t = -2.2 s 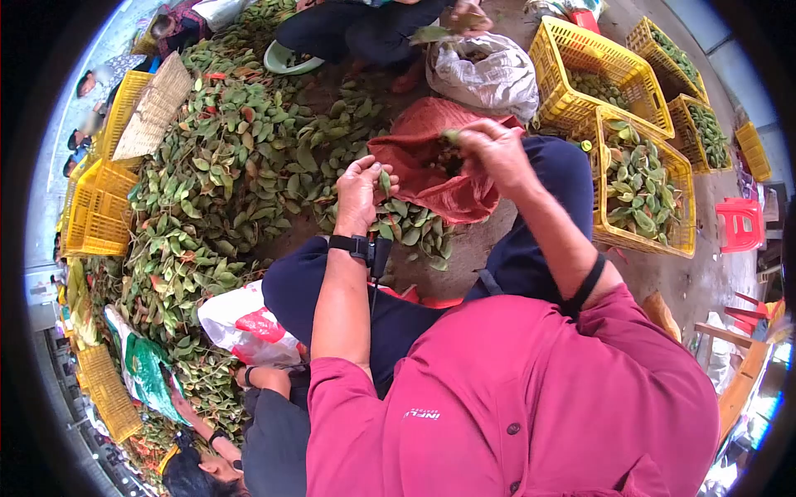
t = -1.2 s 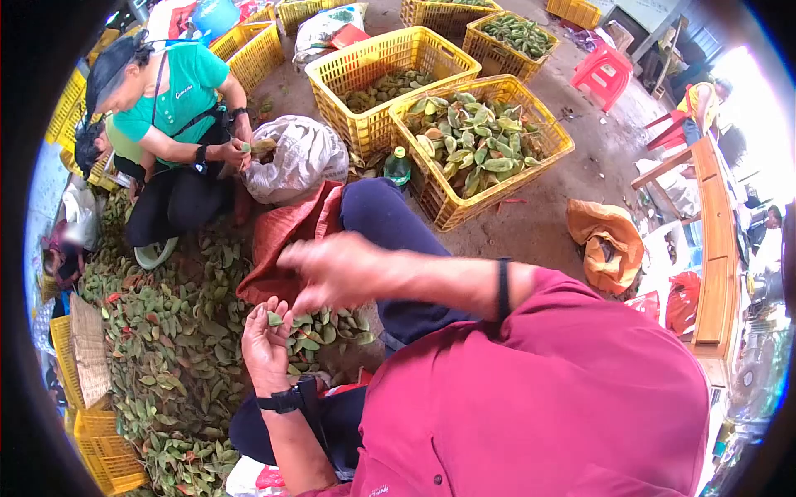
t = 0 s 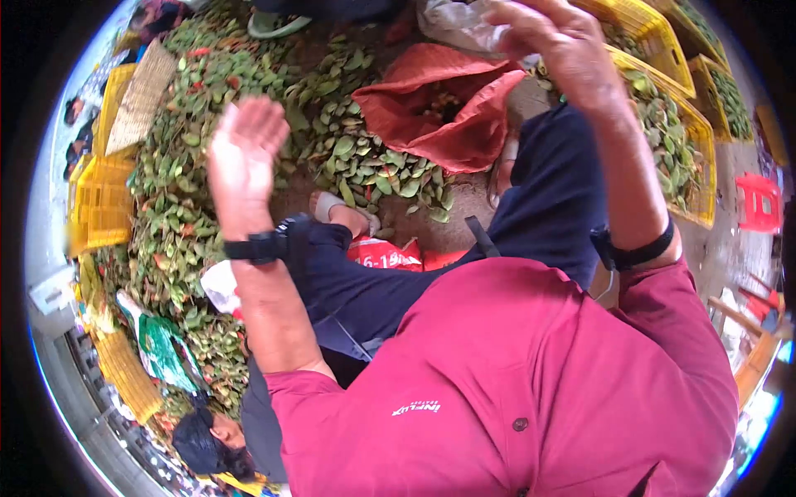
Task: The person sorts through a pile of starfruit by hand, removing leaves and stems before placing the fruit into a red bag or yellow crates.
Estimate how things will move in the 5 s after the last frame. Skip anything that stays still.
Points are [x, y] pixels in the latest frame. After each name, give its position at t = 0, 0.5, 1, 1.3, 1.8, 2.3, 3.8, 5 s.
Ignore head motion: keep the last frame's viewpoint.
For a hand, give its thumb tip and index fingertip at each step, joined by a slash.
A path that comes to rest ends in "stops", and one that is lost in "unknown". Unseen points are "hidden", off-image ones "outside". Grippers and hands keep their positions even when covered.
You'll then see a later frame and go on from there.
yellow-green starfruit: hidden hidden [209, 450] hidden hidden hidden hidden [343, 120]
left hand: [229, 106]/[255, 100] [365, 169]/[374, 177] [353, 156]/[366, 161] [345, 154]/[352, 159] [369, 138]/[371, 137] [349, 183]/[354, 191] [325, 141]/[318, 137] [332, 100]/[340, 97]
right hand: [507, 15]/outside [398, 179]/[395, 176] [389, 184]/[389, 182] [378, 187]/[380, 186] [402, 188]/[399, 185] [395, 162]/[404, 169] [357, 129]/[351, 123] [341, 90]/[339, 86]

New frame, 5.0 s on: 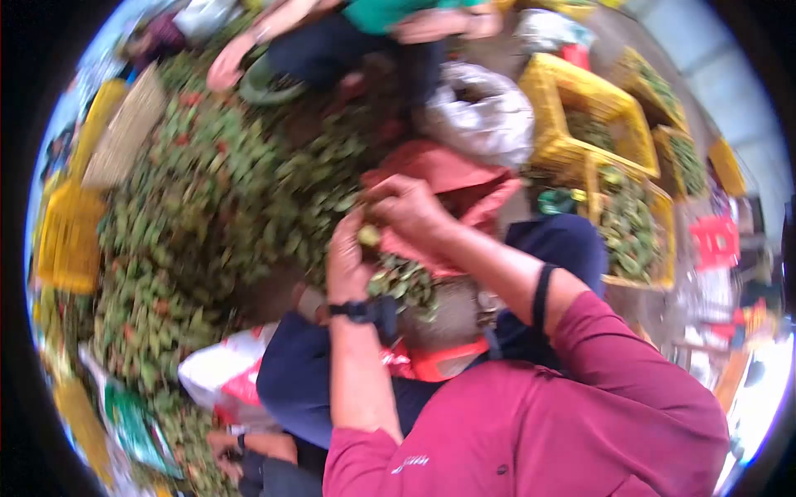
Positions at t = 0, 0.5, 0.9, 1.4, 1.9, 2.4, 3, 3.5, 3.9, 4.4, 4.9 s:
yellow-green starfruit: [368, 235] [431, 297] [441, 313] [430, 308] [432, 289] [435, 284] hidden hidden hidden [419, 283] [433, 255]
slender yellow-green starfruit: hidden [457, 266] [473, 287] [441, 279] [440, 262] [437, 264] hidden hidden hidden [424, 263] [452, 220]
left hand: [359, 212]/[364, 207] [434, 266]/[441, 254] [452, 287]/[459, 271] [433, 280]/[433, 275] [430, 259]/[433, 262] [428, 256]/[434, 256] [430, 262]/[426, 262] [435, 265]/[435, 258] [432, 272]/[434, 261] [414, 262]/[417, 257] [429, 233]/[428, 225]
right hand: [374, 205]/[370, 198] [608, 227]/[607, 212] [557, 285]/[555, 256] [445, 289]/[438, 277] [442, 268]/[437, 265] [446, 247]/[436, 247] [434, 262]/[427, 262] [432, 271]/[422, 269] [434, 281]/[418, 274] [434, 265]/[419, 255] [450, 198]/[448, 209]

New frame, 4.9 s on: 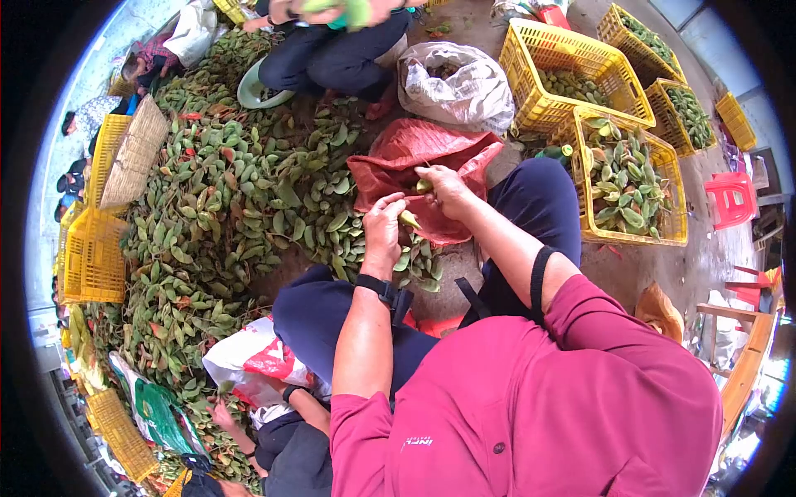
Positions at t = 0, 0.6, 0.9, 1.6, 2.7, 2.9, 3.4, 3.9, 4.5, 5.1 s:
yellow-green starfruit: [408, 219] [403, 225] [419, 215] [416, 208] [425, 210] [420, 214] [420, 212] hidden hidden hidden
slender yellow-green starfruit: [424, 185] [426, 212] [444, 229] [433, 212] [479, 200] [449, 221] hidden hidden hidden hidden
left hand: [400, 198]/[400, 192] [386, 209]/[390, 202] [404, 216]/[408, 214] [414, 212]/[414, 209] [409, 195]/[411, 175] [410, 204]/[409, 180] [416, 218]/[408, 191] [427, 234]/[422, 226] [406, 227]/[407, 216] [406, 220]/[407, 216]
right hand: [418, 164]/[420, 175] [409, 225]/[410, 217] [425, 216]/[418, 211] [419, 221]/[420, 212] [459, 206]/[460, 197] [429, 230]/[429, 221] [437, 207]/[428, 211] [426, 223]/[433, 229] [415, 226]/[414, 233] [421, 229]/[423, 226]

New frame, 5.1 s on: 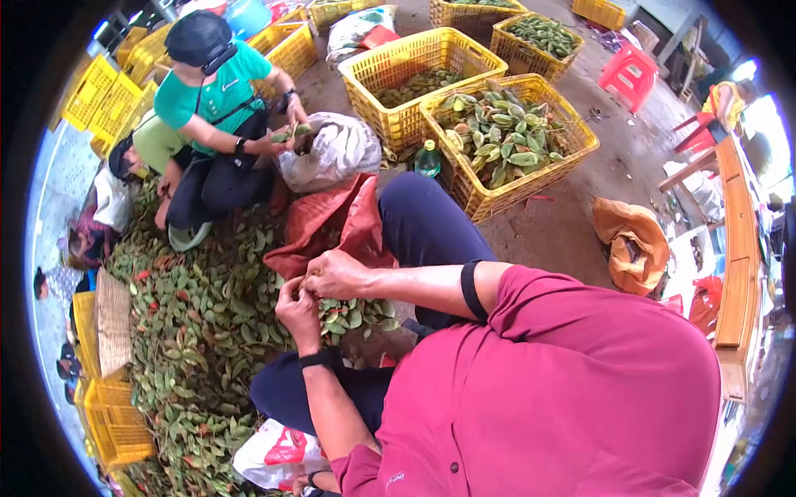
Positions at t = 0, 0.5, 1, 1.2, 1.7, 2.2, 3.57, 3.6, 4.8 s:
large bunch of green starfruit with red strip: hidden hidden hidden hidden [353, 319] [353, 319] [353, 319] [351, 325] [305, 322]
left hand: [302, 281]/[302, 278] [288, 284]/[284, 271] [268, 241]/[285, 240] [257, 258]/[268, 261] [243, 340]/[261, 343] [299, 361]/[321, 366] [309, 325]/[327, 328] [307, 325]/[326, 329] [286, 323]/[292, 320]
right hand: [308, 282]/[314, 279] [306, 255]/[307, 262] [492, 111]/[515, 94] [465, 92]/[476, 79] [267, 270]/[270, 250] [336, 296]/[362, 300] [348, 290]/[362, 297] [344, 291]/[360, 297] [294, 308]/[295, 302]

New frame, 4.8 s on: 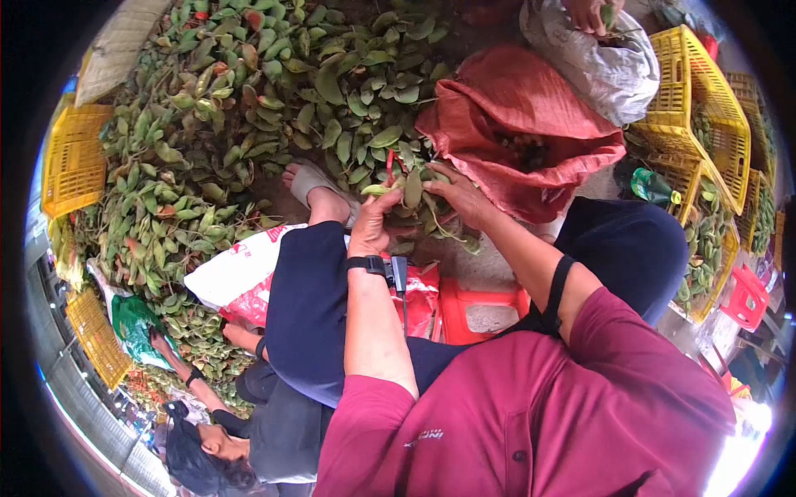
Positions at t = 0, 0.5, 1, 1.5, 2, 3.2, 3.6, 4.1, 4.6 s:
large bunch of green starfruit with red strip: [408, 189] [432, 206] [448, 232] [443, 222] [537, 237] hidden hidden hidden hidden
left hand: [396, 191]/[398, 178] [462, 254]/[426, 198] [471, 280]/[461, 255] [471, 271]/[458, 245] [580, 304]/[587, 272] [409, 194]/[401, 189] [475, 222]/[461, 202] [497, 272]/[484, 231] [401, 282]/[395, 258]
right hand: [427, 186]/[425, 165] [470, 194]/[442, 195] [485, 207]/[450, 203] [479, 195]/[438, 183] [593, 208]/[567, 189] [666, 207]/[652, 190] [723, 250]/[720, 230] [634, 303]/[631, 300] [739, 310]/[738, 288]

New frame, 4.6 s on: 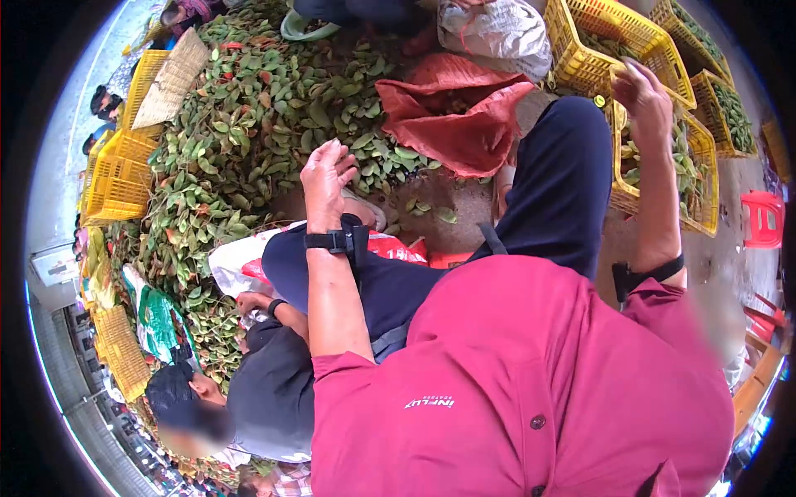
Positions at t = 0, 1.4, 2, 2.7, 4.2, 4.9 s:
small handful of green starfruit: hidden [408, 202] [400, 198] [455, 84] hidden [443, 88]
left hand: [334, 143]/[336, 143] [416, 223]/[412, 234] [386, 196]/[397, 197] [395, 117]/[403, 116] [427, 214]/[427, 217] [376, 125]/[392, 118]
right hand: [629, 70]/[619, 63] [407, 200]/[414, 192] [394, 198]/[397, 194] [453, 87]/[451, 83] [448, 118]/[462, 110] [454, 66]/[428, 72]

